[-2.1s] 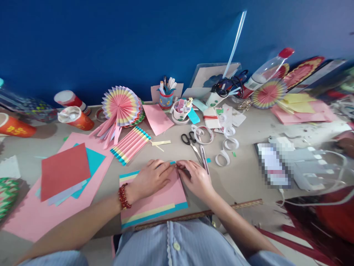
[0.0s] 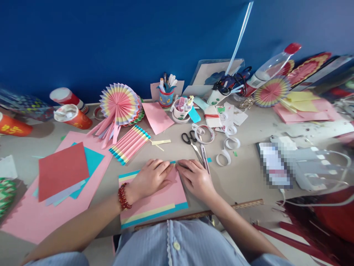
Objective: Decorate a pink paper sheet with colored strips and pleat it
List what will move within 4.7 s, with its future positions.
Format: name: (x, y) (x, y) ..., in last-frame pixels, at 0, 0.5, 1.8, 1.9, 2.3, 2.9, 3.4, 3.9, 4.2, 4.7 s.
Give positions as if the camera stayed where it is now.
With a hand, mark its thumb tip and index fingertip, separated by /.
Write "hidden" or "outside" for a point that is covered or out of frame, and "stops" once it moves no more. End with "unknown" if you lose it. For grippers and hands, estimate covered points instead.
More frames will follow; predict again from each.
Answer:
longer yellow paper strip: (161, 142) (161, 142) (161, 142) (161, 142) (161, 142) (161, 142) (161, 142) (165, 141) (165, 141) (163, 168)
short yellow paper strip: (174, 166) (174, 166) (174, 166) (175, 166) (177, 165) (181, 164) (187, 160) (181, 142) (181, 144) (182, 162)
left hand: (171, 182)/(174, 166) (171, 182)/(173, 166) (166, 172)/(175, 167) (168, 173)/(175, 167) (169, 172)/(174, 167) (167, 172)/(175, 166) (165, 178)/(169, 175) (162, 144)/(162, 144) (162, 144)/(161, 145) (159, 171)/(162, 171)
right hand: (183, 173)/(174, 168) (182, 173)/(174, 168) (181, 162)/(178, 160) (181, 162)/(179, 161) (182, 161)/(179, 161) (187, 163)/(183, 164) (193, 160)/(187, 160) (186, 143)/(178, 141) (188, 145)/(180, 145) (186, 162)/(182, 158)

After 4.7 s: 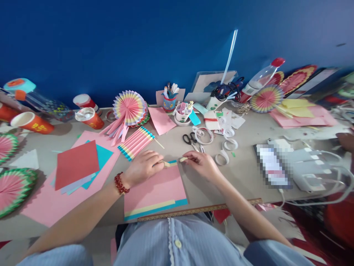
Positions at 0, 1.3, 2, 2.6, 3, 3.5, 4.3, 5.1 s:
longer yellow paper strip: (165, 163) (170, 159) (172, 157) (174, 165) (184, 191) (184, 199) stops
short yellow paper strip: (183, 160) (182, 145) stops
left hand: (162, 165)/(164, 165) (167, 161)/(164, 164) (169, 159)/(166, 165) (171, 168)/(168, 171) (165, 194)/(169, 197) (170, 206)/(172, 204) stops
right hand: (186, 159)/(182, 156) (189, 156)/(188, 158) (175, 158)/(172, 151) (178, 168)/(172, 155) (187, 188)/(185, 191) (190, 199)/(187, 200) stops

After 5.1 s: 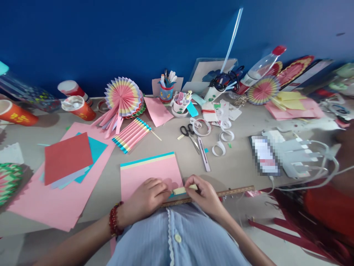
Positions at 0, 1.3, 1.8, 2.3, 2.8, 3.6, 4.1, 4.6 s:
black-handled scissors: (190, 135) (193, 123) (178, 134) (185, 146) (181, 151) stops
longer yellow paper strip: (183, 190) (161, 135) (168, 122) (161, 116) (167, 118) stops
left hand: (168, 196)/(171, 195) (162, 137)/(158, 141) (170, 123)/(165, 133) (163, 120)/(161, 127) (169, 121)/(168, 127) (170, 122)/(167, 129) stops
right hand: (189, 188)/(187, 190) (192, 131)/(188, 119) (178, 139)/(176, 130) (183, 154)/(187, 153) (182, 161)/(181, 159) (181, 160)/(182, 160) stops

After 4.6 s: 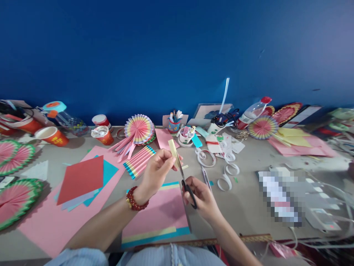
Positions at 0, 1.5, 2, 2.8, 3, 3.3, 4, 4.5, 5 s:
longer yellow paper strip: (174, 153) (175, 155) (176, 155) (178, 157) (177, 157) (180, 159) stops
left hand: (176, 157)/(174, 163) (178, 159)/(175, 165) (178, 160)/(175, 166) (179, 162)/(177, 168) (180, 162)/(177, 169) (182, 165)/(179, 171) (180, 165)/(178, 171) (178, 165)/(177, 170) (181, 166)/(179, 172)

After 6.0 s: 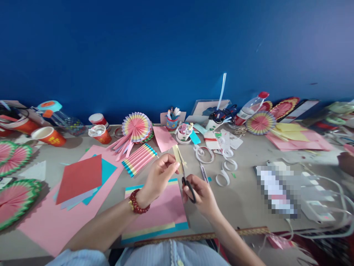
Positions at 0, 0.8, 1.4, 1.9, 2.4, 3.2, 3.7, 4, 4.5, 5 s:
black-handled scissors: (185, 180) (188, 166) stops
longer yellow paper strip: (177, 157) (168, 160) (182, 189) (181, 195) (180, 196) (186, 198) (180, 208) (176, 205) stops
pink sheet with blue and yellow border strips: (154, 209) (154, 209) (154, 209) (154, 209) (154, 209) (151, 193) stops
left hand: (180, 162)/(177, 168) (167, 166)/(165, 167) (171, 184)/(174, 187) (176, 192)/(177, 192) (175, 195)/(177, 195) (164, 206)/(169, 202) (164, 207)/(169, 205) (162, 209)/(169, 207) (164, 210)/(169, 211) (165, 209)/(170, 209)
right hand: (182, 186)/(187, 191) (192, 172)/(194, 171) (176, 181)/(174, 179) (186, 196)/(182, 194) (185, 195)/(186, 197) (190, 198)/(193, 202) (184, 205)/(188, 207) (179, 202)/(184, 205) stops

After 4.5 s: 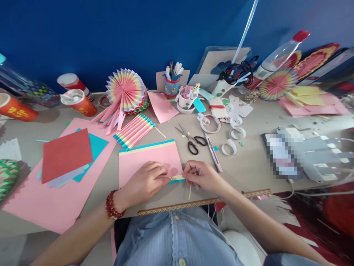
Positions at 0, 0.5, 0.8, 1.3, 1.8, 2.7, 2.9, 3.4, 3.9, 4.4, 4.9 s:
black-handled scissors: (190, 139) (190, 139) (190, 139) (190, 139) (190, 139) (190, 139) (190, 139) (191, 141) (196, 139) (207, 145) (200, 141)
longer yellow paper strip: (178, 177) (178, 177) (178, 177) (178, 176) (178, 176) (179, 177) (175, 185) (172, 141) (167, 135) (175, 136) (183, 147)
left hand: (167, 182)/(172, 182) (168, 181)/(173, 181) (168, 181)/(173, 181) (169, 182)/(173, 180) (168, 183)/(174, 181) (164, 174)/(170, 177) (174, 176)/(176, 183) (171, 150)/(169, 156) (170, 141)/(166, 145) (177, 147)/(171, 140) (185, 157)/(180, 154)
right hand: (182, 175)/(187, 177) (183, 175)/(187, 176) (182, 175)/(186, 177) (182, 174)/(185, 175) (183, 174)/(185, 176) (187, 174)/(185, 175) (186, 178)/(179, 181) (197, 145)/(200, 140) (199, 142)/(200, 145) (192, 157)/(191, 152) (185, 155)/(191, 149)

